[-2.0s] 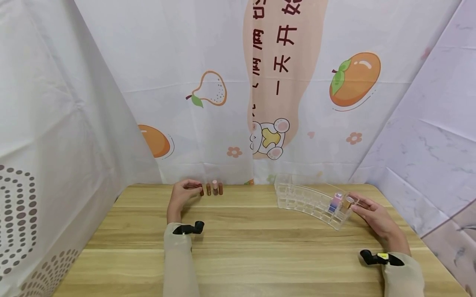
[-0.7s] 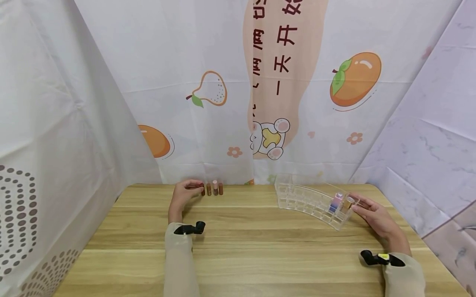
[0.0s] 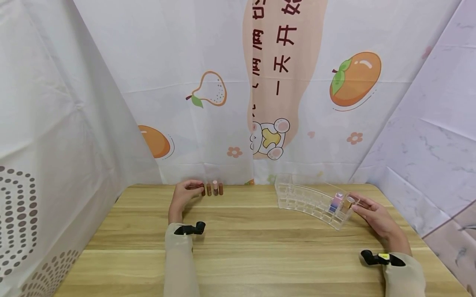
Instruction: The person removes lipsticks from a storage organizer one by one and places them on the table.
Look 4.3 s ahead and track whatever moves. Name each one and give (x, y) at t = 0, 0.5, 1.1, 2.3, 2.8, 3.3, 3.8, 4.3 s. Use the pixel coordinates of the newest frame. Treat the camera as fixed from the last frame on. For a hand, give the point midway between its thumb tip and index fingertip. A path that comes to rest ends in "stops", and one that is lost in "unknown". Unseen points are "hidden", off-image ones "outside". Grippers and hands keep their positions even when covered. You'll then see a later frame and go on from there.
left hand: (199, 187) (200, 187) (200, 187) (200, 181) (213, 172) (246, 171) (292, 168) (315, 178)

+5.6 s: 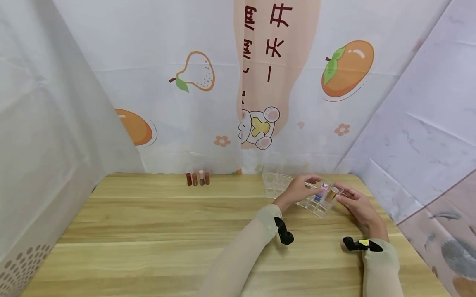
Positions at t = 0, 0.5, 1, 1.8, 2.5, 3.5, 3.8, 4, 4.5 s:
pink and blue lipstick: (321, 194) (321, 193) (321, 193) (321, 194) (321, 194) (323, 190) (324, 189) (324, 187) (322, 181)

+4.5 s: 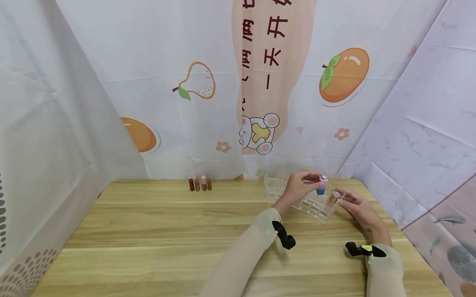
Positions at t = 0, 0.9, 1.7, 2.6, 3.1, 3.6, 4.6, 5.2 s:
pink and blue lipstick: (322, 185) (293, 180) (263, 176) (250, 176) (246, 177) (236, 175) (216, 171) (197, 167)
left hand: (325, 181) (295, 176) (263, 171) (249, 172) (246, 173) (235, 171) (213, 166) (193, 163)

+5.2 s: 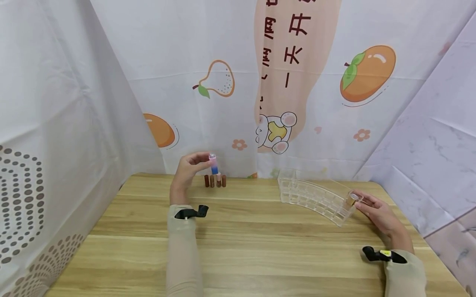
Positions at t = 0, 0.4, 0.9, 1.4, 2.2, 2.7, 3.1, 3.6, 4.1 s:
pink and blue lipstick: (213, 164) (201, 164) (197, 166) (196, 168) (198, 171) (199, 172) stops
left hand: (209, 160) (197, 161) (192, 162) (191, 165) (193, 168) (194, 169) stops

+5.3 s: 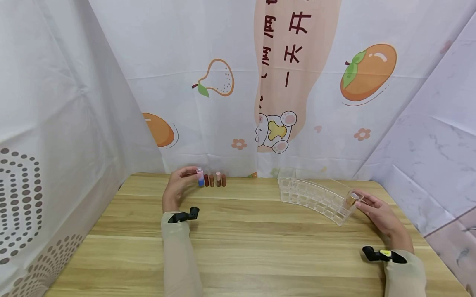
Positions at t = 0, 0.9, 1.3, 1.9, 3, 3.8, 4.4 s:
left hand: (197, 173) (196, 176) (197, 176) (195, 169) (256, 140) (327, 162) (341, 184)

